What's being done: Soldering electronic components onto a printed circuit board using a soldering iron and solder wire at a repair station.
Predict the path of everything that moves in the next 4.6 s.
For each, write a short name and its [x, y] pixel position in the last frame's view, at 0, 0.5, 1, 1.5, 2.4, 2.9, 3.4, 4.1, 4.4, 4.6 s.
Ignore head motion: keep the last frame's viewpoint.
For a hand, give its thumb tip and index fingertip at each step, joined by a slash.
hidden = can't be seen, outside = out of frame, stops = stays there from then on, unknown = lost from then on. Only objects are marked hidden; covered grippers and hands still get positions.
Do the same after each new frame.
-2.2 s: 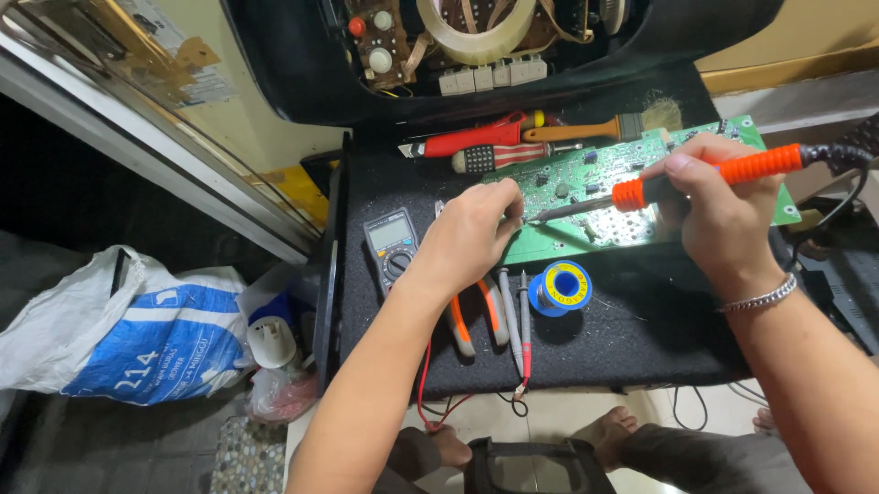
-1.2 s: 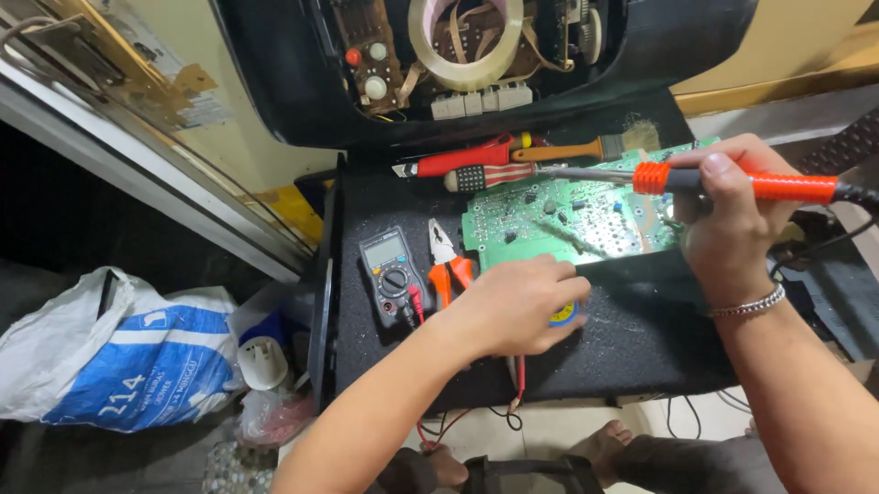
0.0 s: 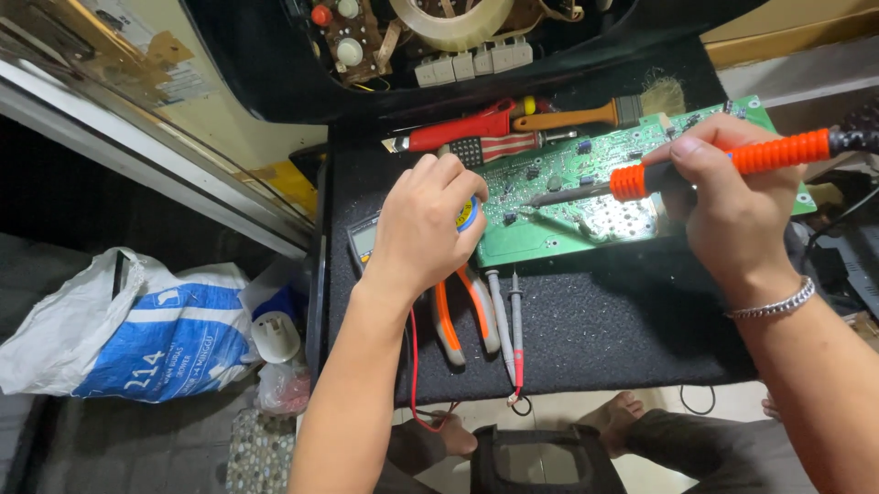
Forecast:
right hand: [678, 137]/[656, 169] [669, 143]/[646, 171] [663, 145]/[645, 174] [664, 146]/[641, 173] [662, 147]/[641, 172] [665, 147]/[643, 170] [665, 149]/[641, 174] [674, 148]/[645, 173] stops

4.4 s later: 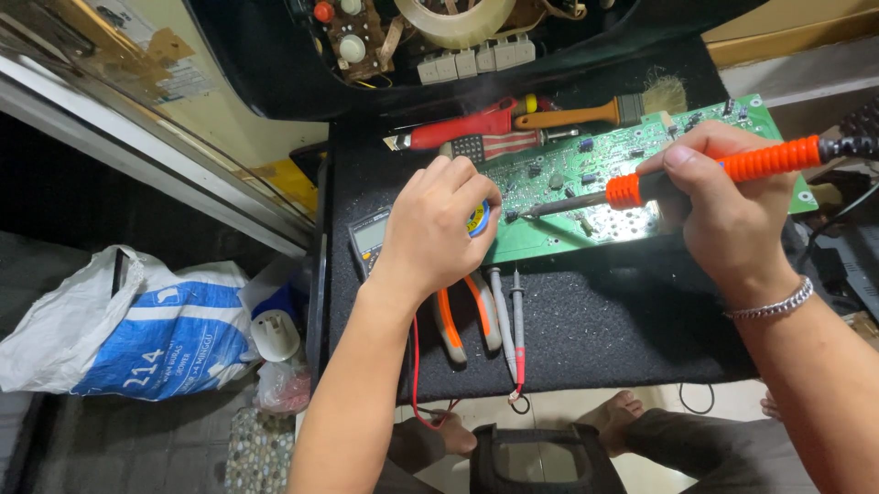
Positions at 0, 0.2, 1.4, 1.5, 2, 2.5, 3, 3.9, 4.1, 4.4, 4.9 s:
orange-handled soldering iron: [661, 184] [661, 183] [655, 196] [655, 198] [653, 202] [653, 200] [653, 201] [653, 201] [652, 201] [653, 200] [659, 198]
right hand: [676, 149]/[650, 173] [678, 148]/[650, 174] [664, 166]/[640, 183] [664, 169]/[640, 184] [660, 174]/[637, 187] [660, 174]/[639, 188] [660, 172]/[638, 188] [659, 172]/[638, 186] [659, 172]/[638, 186] [658, 174]/[637, 188] [670, 169]/[645, 182]

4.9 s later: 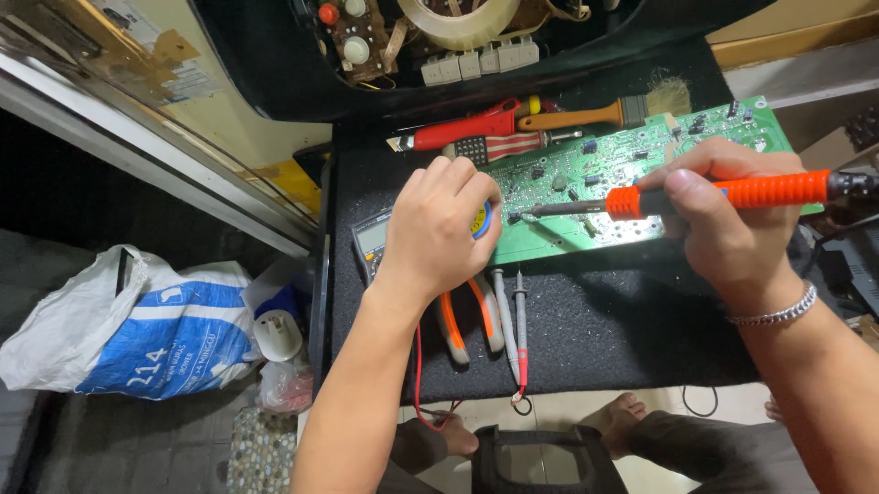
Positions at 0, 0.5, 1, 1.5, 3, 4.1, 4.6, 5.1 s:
orange-handled soldering iron: [662, 200] [665, 195] [701, 170] [757, 116] [699, 95] [672, 82] [688, 92] [695, 93]
blue and yellow solder wire spool: [482, 220] [483, 217] [430, 184] [395, 168] [407, 176] stops
digital multimeter: [371, 244] [371, 244] [371, 244] [371, 244] [381, 256] [389, 250] [383, 241] [383, 241]
left hand: [492, 200]/[487, 201] [492, 199]/[489, 200] [434, 156]/[434, 166] [395, 144]/[388, 157] [368, 220]/[358, 208] [373, 218]/[364, 206] [499, 194]/[509, 175] [494, 195]/[517, 187]
right hand: [674, 172]/[648, 184] [675, 166]/[650, 182] [725, 139]/[690, 157] [794, 87]/[754, 117] [725, 66]/[691, 93] [681, 45]/[651, 75] [700, 54]/[678, 95] [715, 56]/[701, 86]

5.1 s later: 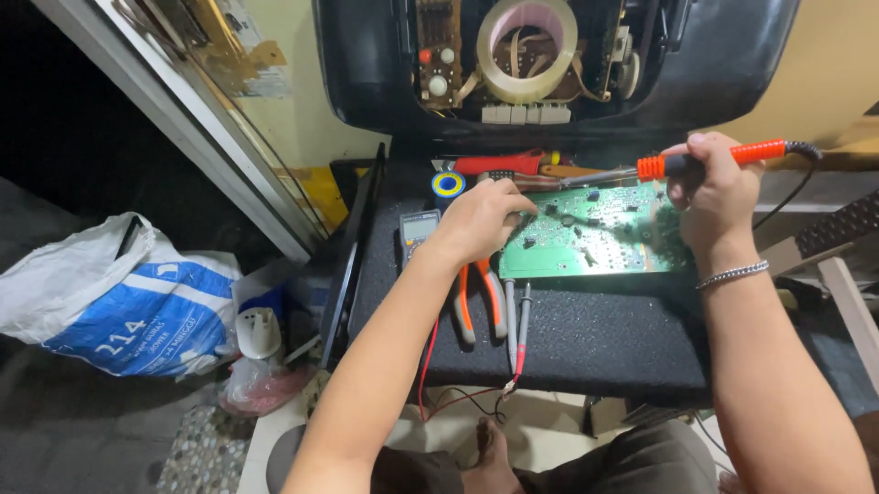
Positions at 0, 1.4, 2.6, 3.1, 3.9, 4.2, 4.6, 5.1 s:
orange-handled soldering iron: [680, 163] [649, 191] [640, 197] stops
right hand: [695, 140]/[684, 160] [655, 169]/[638, 186] [638, 176]/[630, 195] stops

